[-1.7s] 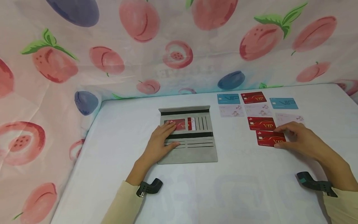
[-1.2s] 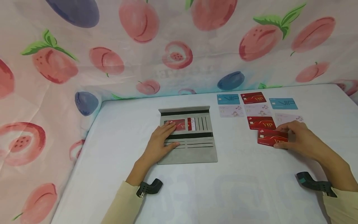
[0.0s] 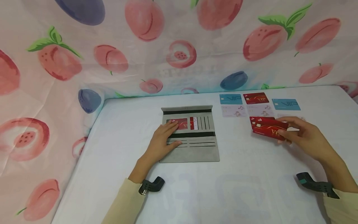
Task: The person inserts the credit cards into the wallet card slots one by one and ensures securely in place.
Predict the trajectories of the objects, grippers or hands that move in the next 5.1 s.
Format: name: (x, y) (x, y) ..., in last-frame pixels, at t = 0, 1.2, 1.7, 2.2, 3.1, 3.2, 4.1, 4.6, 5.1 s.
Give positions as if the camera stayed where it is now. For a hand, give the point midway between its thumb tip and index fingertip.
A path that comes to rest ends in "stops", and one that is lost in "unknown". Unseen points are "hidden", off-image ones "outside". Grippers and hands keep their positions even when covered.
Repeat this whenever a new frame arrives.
red VIP card: (271, 128) (229, 115) (217, 117) (211, 118) (210, 120) (210, 120) (209, 123) stops
right hand: (278, 126) (237, 113) (224, 114) (218, 118) stops

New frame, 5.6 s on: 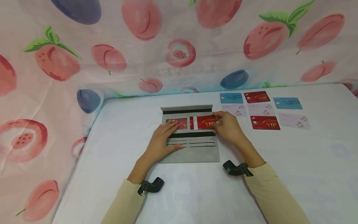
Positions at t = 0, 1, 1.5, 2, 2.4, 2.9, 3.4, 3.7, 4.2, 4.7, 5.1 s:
right hand: (213, 119) (211, 119) (210, 121) (207, 121) (207, 122) (207, 122) (205, 122) (205, 123) (204, 125) stops

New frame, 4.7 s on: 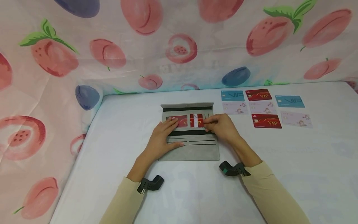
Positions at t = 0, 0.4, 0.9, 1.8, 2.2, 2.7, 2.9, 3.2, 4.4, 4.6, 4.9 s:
right hand: (205, 124) (205, 124) (204, 124) (205, 125) (208, 126) (208, 126) (206, 127) (206, 128) (223, 116) (242, 115) (265, 115)

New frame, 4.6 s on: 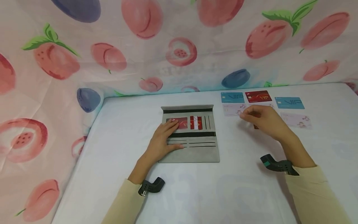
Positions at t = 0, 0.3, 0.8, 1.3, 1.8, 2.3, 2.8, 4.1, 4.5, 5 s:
red VIP card: (266, 123) (266, 123) (266, 123) (266, 123) (266, 122) (269, 121) (267, 121) (226, 117) (218, 118) (215, 119)
right hand: (242, 116) (265, 116) (273, 119) (272, 122) (270, 122) (271, 121) (273, 117) (233, 113) (224, 115) (221, 117)

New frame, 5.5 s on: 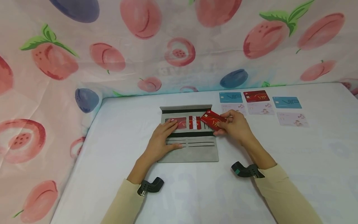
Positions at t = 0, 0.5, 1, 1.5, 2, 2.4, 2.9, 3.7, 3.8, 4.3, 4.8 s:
red VIP card: (214, 121) (211, 121) (209, 124) (210, 125) (209, 123) (209, 123) (206, 122) (204, 122) stops
right hand: (220, 120) (217, 121) (214, 123) (216, 123) (215, 119) (220, 120) (217, 120) (215, 119) (214, 119) (211, 120) (209, 120)

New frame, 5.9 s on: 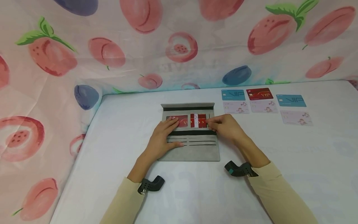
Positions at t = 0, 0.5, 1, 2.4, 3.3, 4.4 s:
right hand: (209, 122) (208, 123) (208, 124) (248, 103) (240, 107) (241, 106)

